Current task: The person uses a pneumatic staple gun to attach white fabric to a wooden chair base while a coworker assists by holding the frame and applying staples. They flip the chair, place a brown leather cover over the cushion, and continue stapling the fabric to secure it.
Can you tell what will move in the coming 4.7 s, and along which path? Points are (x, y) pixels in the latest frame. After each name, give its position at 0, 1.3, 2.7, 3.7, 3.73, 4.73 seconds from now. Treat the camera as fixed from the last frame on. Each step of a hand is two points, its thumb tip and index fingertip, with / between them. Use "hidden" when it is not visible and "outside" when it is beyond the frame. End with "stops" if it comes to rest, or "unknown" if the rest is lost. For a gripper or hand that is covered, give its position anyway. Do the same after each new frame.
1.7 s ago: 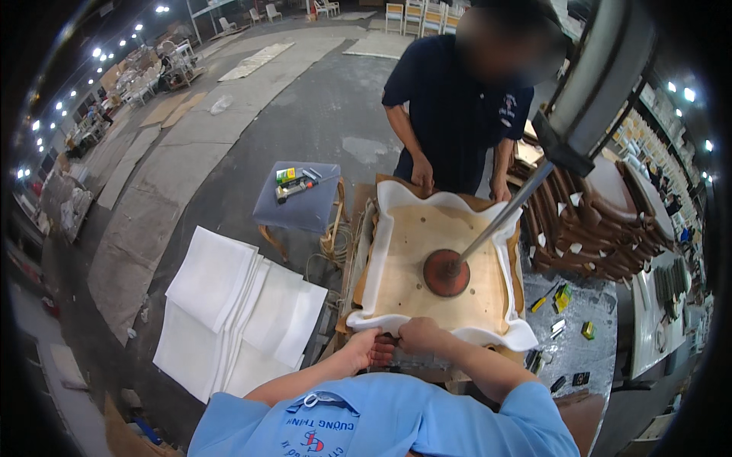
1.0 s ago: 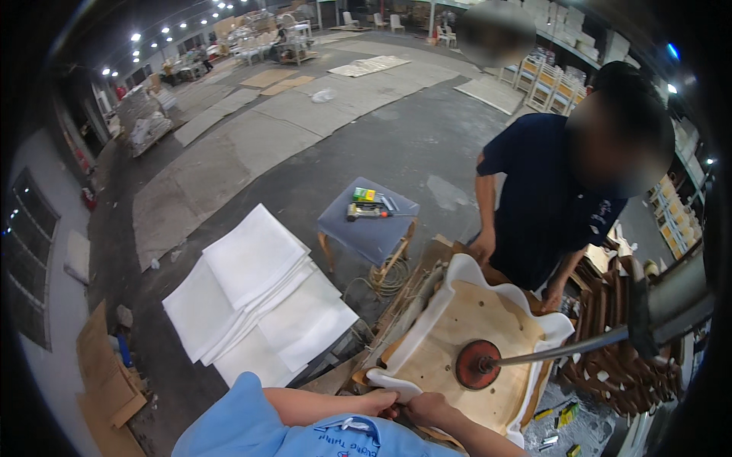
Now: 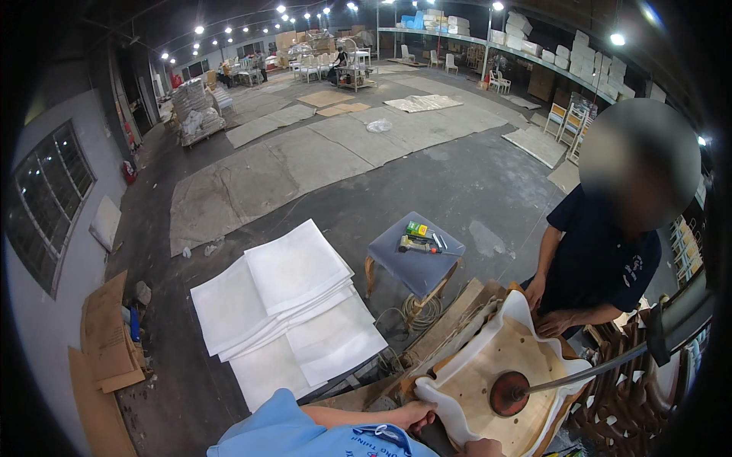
wooden chair seat with white padding and brown leather cover: (503, 383) (505, 388) (501, 390) (524, 408) stops
left hand: (439, 402)/(432, 420) (446, 430)/(436, 446) (470, 450)/outside outside/(500, 456) outside/(497, 456) outside
right hand: (452, 454)/(463, 450) (451, 455)/(457, 454) outside outside outside outside

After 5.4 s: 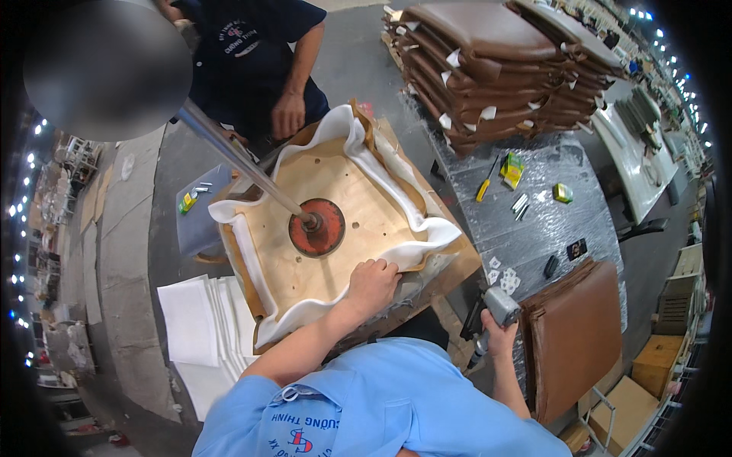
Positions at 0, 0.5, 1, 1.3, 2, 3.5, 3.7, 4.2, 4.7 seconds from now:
gray pneumatic staple gun: (494, 312) (460, 306) (440, 287) (430, 275) (411, 253) (415, 270) (413, 272) (410, 273) (420, 278)
left hand: (399, 280)/(391, 276) (402, 281)/(392, 277) (404, 280)/(396, 277) (400, 268)/(395, 268) (398, 259)/(395, 262) (340, 317)/(332, 311) (339, 321)/(331, 315) (341, 317)/(334, 314) (339, 307)/(331, 309)
right hand: (483, 310)/(492, 299) (448, 313)/(452, 298) (430, 301)/(438, 269) (423, 287)/(429, 280) (405, 262)/(416, 265) (406, 286)/(407, 258) (406, 288)/(409, 256) (401, 285)/(409, 254) (410, 294)/(422, 263)

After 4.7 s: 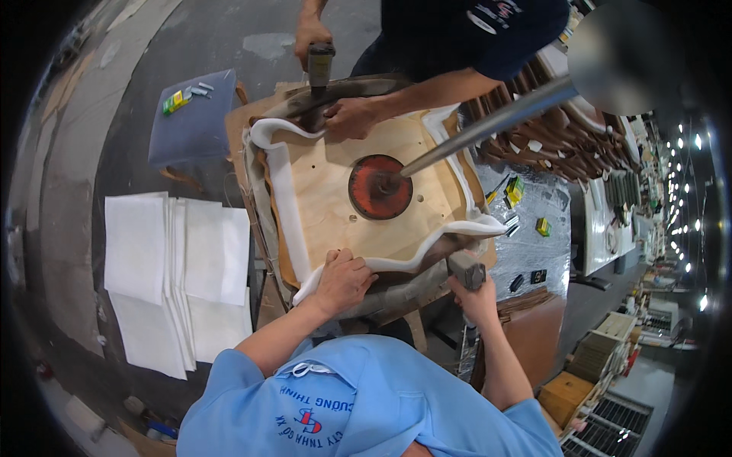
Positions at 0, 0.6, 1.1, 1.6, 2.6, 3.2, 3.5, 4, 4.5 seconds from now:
gray pneumatic staple gun: (467, 272) (412, 284) (404, 280) (475, 264) (463, 242) (464, 244) (459, 249) (455, 242) (456, 251)
left hand: (374, 279)/(365, 280) (380, 271)/(372, 275) (378, 267)/(370, 272) (427, 256)/(420, 247) (432, 247)/(426, 244) (430, 255)/(422, 250) (429, 251)/(423, 250) (423, 265)/(412, 258) (424, 254)/(420, 251)
right hand: (449, 283)/(462, 257) (393, 292)/(399, 289) (383, 288)/(393, 275) (458, 266)/(463, 256) (451, 252)/(453, 250) (452, 252)/(454, 248) (448, 260)/(449, 253) (444, 252)/(449, 250) (445, 263)/(450, 256)

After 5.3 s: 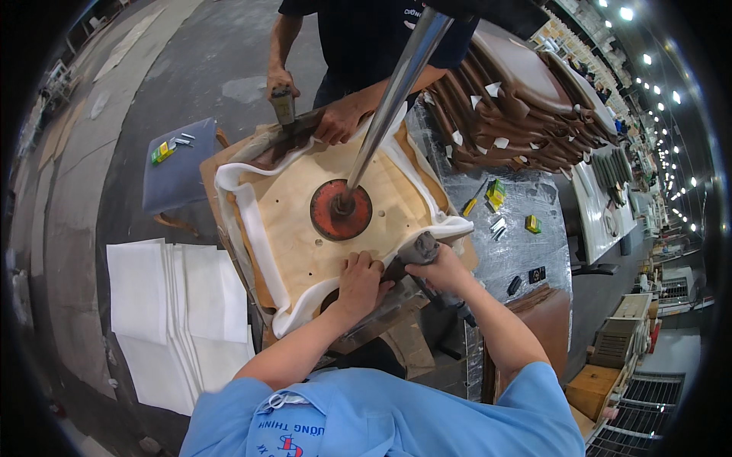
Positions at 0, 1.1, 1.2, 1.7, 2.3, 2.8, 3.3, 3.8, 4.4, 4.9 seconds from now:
gray pneumatic staple gun: (417, 256) (425, 266) (422, 265) (418, 267) (421, 271) (425, 273) (418, 278) (409, 273) (404, 276) (407, 284)
left hand: (389, 285)/(382, 272) (393, 274)/(390, 273) (393, 274)/(389, 273) (393, 273)/(388, 272) (388, 275)/(384, 275) (382, 290)/(374, 278) (385, 279)/(381, 278) (383, 282)/(377, 280) (379, 281)/(373, 281) (376, 285)/(369, 282)
right hand: (407, 266)/(412, 261) (412, 284)/(413, 265) (411, 284)/(412, 261) (406, 281)/(408, 256) (408, 286)/(412, 272) (409, 287)/(415, 265) (403, 293)/(406, 268) (396, 286)/(402, 269) (389, 288)/(394, 274) (390, 298)/(395, 273)

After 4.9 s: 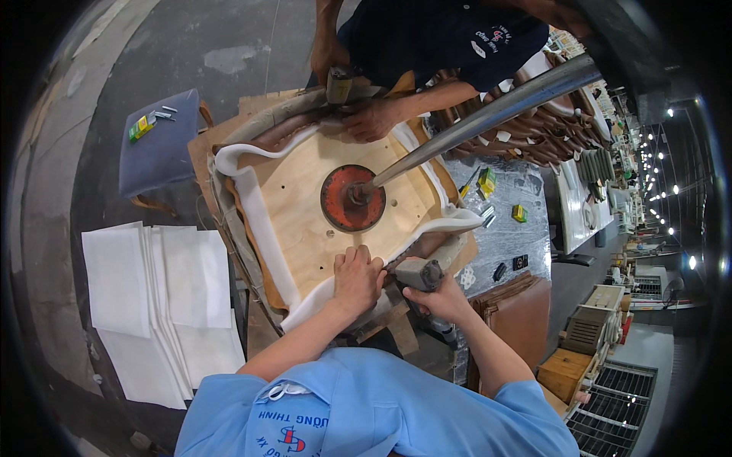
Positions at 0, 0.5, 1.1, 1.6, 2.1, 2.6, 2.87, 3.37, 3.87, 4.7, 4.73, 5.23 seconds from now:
wooden chair seat with white padding and brown leather cover: (344, 203) (344, 203) (343, 205) (344, 204) (344, 204) (344, 204) (343, 205) (337, 206) (348, 205) (360, 234) (361, 234) (360, 219)
gray pneumatic staple gun: (419, 276) (415, 271) (408, 276) (412, 285) (407, 278) (406, 287) (401, 282) (397, 284) (399, 296) (406, 282) (407, 281) (476, 297)
left hand: (383, 276)/(377, 272) (377, 278)/(371, 274) (377, 272)/(372, 269) (374, 274)/(373, 271) (366, 273)/(368, 269) (369, 274)/(370, 272) (363, 263)/(365, 261) (342, 298)/(346, 297) (355, 327)/(358, 326) (338, 347)/(342, 342) (336, 348)/(339, 344) (335, 327)/(337, 308)
right hand: (404, 291)/(406, 265) (400, 285)/(403, 262) (394, 289)/(396, 269) (396, 298)/(399, 272) (392, 290)/(395, 273) (390, 299)/(393, 274) (386, 295)/(391, 276) (382, 300)/(385, 280) (380, 306)/(393, 275) (404, 290)/(419, 253) (409, 287)/(423, 251) (457, 305)/(469, 276)

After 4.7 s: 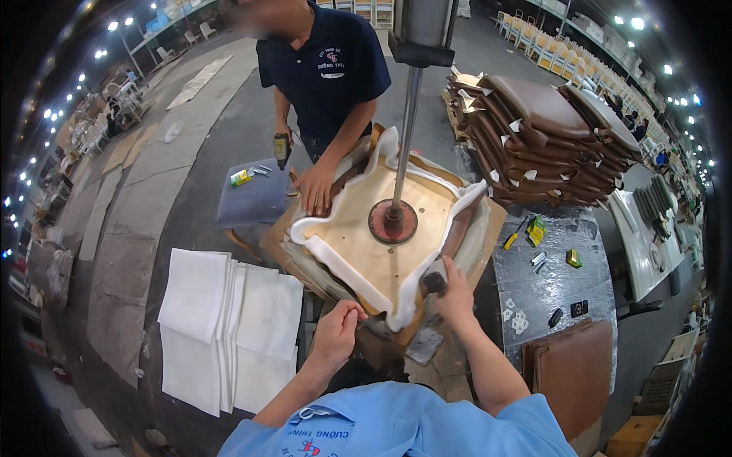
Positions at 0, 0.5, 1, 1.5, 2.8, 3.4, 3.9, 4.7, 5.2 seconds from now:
gray pneumatic staple gun: (433, 283) (494, 293) (466, 313) (470, 302) (459, 304) (460, 280) (459, 275) stops
left hand: (355, 309)/(360, 311) (367, 314)/(369, 294) (380, 304)/(380, 297) (371, 303)/(370, 299) (435, 294)/(429, 290) (440, 284)/(433, 285) (439, 280)/(434, 279) stops
right hand: (437, 290)/(446, 255) (475, 299)/(487, 275) (453, 324)/(459, 297) (457, 314)/(461, 291) (446, 310)/(459, 286) (447, 286)/(452, 287) (446, 279)/(452, 284) stops

